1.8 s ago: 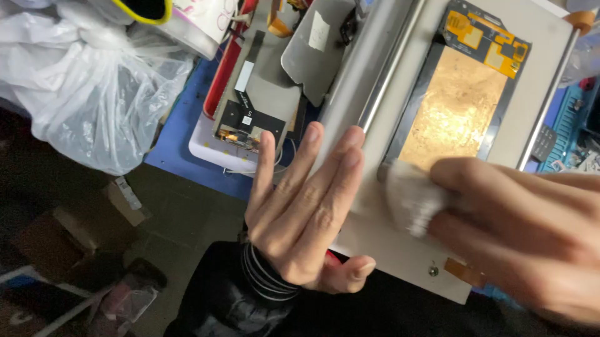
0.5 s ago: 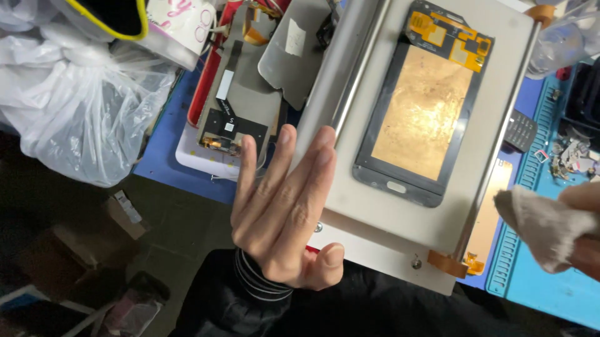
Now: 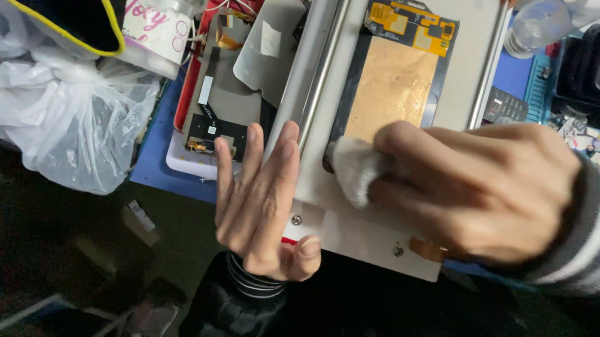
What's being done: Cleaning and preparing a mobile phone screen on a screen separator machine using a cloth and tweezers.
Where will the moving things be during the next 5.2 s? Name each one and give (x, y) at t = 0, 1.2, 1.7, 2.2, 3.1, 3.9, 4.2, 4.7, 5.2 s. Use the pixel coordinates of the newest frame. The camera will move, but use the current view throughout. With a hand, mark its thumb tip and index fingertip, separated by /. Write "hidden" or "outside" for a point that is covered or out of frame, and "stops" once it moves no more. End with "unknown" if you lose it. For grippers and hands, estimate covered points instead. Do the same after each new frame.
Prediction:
white cleaning cloth: (356, 168) (504, 224) (348, 186) (522, 204) (460, 152) (446, 176) (472, 109) (436, 174) (470, 92)
left hand: (315, 235)/(293, 147) (316, 250)/(301, 151) (320, 244)/(297, 148) (360, 219)/(351, 167) (431, 210)/(406, 158) (440, 215)/(409, 157) (443, 224)/(412, 159) (440, 219)/(410, 159) (448, 228)/(417, 165)
right hand: (403, 181)/(394, 178) (517, 244)/(507, 225) (407, 205)/(391, 202) (498, 220)/(497, 187) (465, 170)/(468, 158) (456, 181)/(457, 190) (468, 128)/(475, 122) (460, 154)/(472, 169) (477, 99)/(507, 122)

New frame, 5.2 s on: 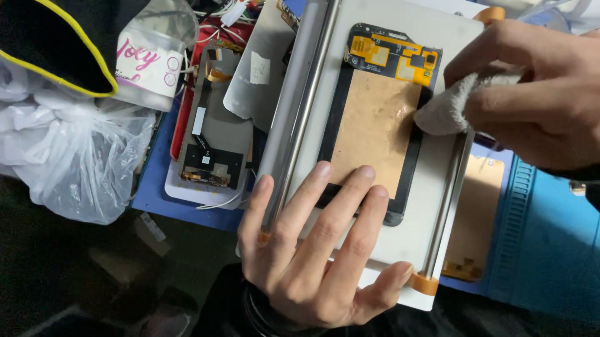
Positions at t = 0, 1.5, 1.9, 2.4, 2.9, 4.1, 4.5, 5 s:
white cleaning cloth: (448, 110) (439, 173) (448, 125) (467, 80) (423, 207) (488, 103) (456, 118) (472, 129)
left hand: (410, 261)/(387, 191) (409, 261)/(387, 186) (403, 262)/(385, 187) (400, 265)/(385, 189) (411, 267)/(389, 191) (427, 289)/(399, 213) (431, 282)/(398, 212) (424, 274)/(398, 204)
right hand: (456, 116)/(488, 138) (468, 172)/(455, 155) (459, 153)/(443, 138) (475, 101)/(475, 99) (453, 198)/(447, 192) (507, 112)/(508, 136) (480, 139)/(483, 147) (494, 137)/(500, 143)

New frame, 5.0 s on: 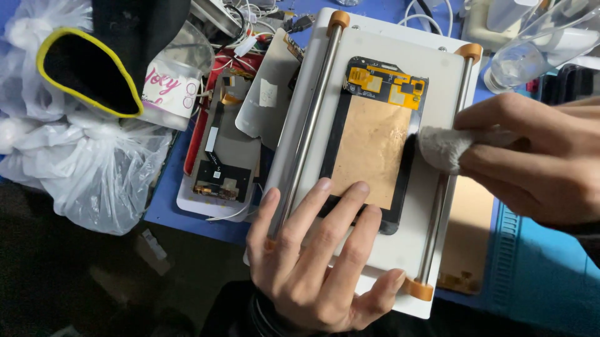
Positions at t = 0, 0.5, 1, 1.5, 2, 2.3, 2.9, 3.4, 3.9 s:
white cleaning cloth: (446, 148) (460, 102) (456, 99) (445, 119) (437, 125) (482, 86) (455, 106) (459, 89) (445, 134)
right hand: (465, 154)/(471, 160) (463, 112)/(476, 115) (458, 107)/(465, 109) (452, 112)/(469, 131) (450, 112)/(445, 128) (478, 103)/(475, 94) (461, 121)/(468, 113) (466, 93)/(462, 101) (458, 127)/(465, 139)

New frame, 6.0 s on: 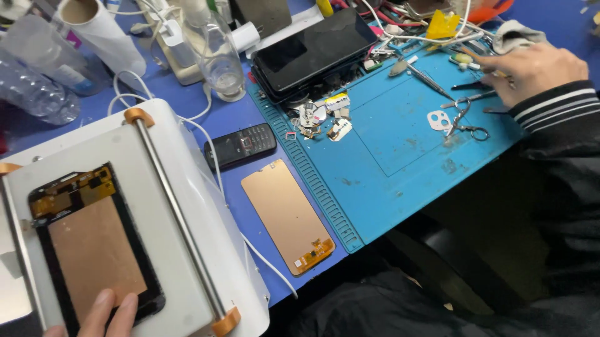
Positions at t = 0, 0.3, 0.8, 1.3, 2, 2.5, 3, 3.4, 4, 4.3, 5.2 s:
black curved tweezers: (473, 85) (453, 86) (404, 88) (96, 256) (189, 267) (202, 272) (230, 235) (199, 274) (201, 274) (201, 267) (226, 231)
right hand: (493, 67)/(489, 56) (467, 85)/(458, 73) (407, 78)/(394, 82) (105, 275)/(94, 266) (213, 253)/(203, 253) (223, 259)/(216, 260) (241, 223)/(242, 225) (219, 262)/(216, 262) (218, 259)/(221, 262) (218, 251)/(216, 255) (236, 221)/(240, 223)

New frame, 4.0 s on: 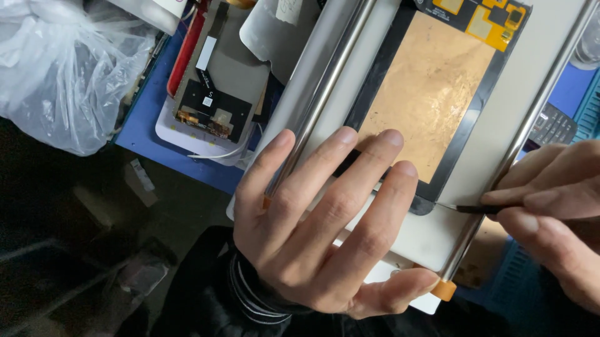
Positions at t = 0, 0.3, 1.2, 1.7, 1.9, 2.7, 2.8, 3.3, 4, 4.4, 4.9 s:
black curved tweezers: (497, 209) (498, 200) (508, 178) (502, 207) (509, 175) (491, 230) (502, 216) (496, 206) (497, 210) (499, 207) (500, 202)
right hand: (515, 212)/(519, 219) (516, 201)/(516, 206) (530, 181)/(506, 178) (511, 206)/(517, 212) (536, 167)/(519, 169) (510, 237)/(503, 245) (520, 228)/(517, 228) (512, 212)/(506, 216) (513, 209)/(505, 230) (510, 205)/(508, 217) (505, 204)/(502, 216)

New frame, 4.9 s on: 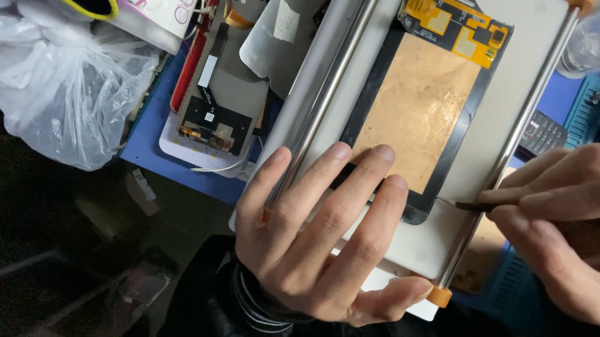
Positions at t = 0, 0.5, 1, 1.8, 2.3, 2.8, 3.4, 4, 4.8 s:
black curved tweezers: (492, 207) (498, 192) (491, 207) (499, 199) (510, 183) (534, 166) (565, 174) (576, 171) (524, 183)
left hand: (432, 283)/(406, 183) (433, 283)/(407, 185) (437, 290)/(407, 187) (445, 300)/(413, 188) (454, 298)/(417, 189) (461, 297)/(422, 194) (471, 301)/(425, 195) (472, 299)/(427, 195) (473, 310)/(428, 200)
right hand: (498, 209)/(495, 220) (497, 198)/(499, 208) (502, 207)/(509, 203) (507, 198)/(516, 199) (524, 176)/(528, 176) (534, 160)/(547, 159) (528, 171)/(531, 168) (536, 162)/(527, 162) (526, 195)/(530, 182)

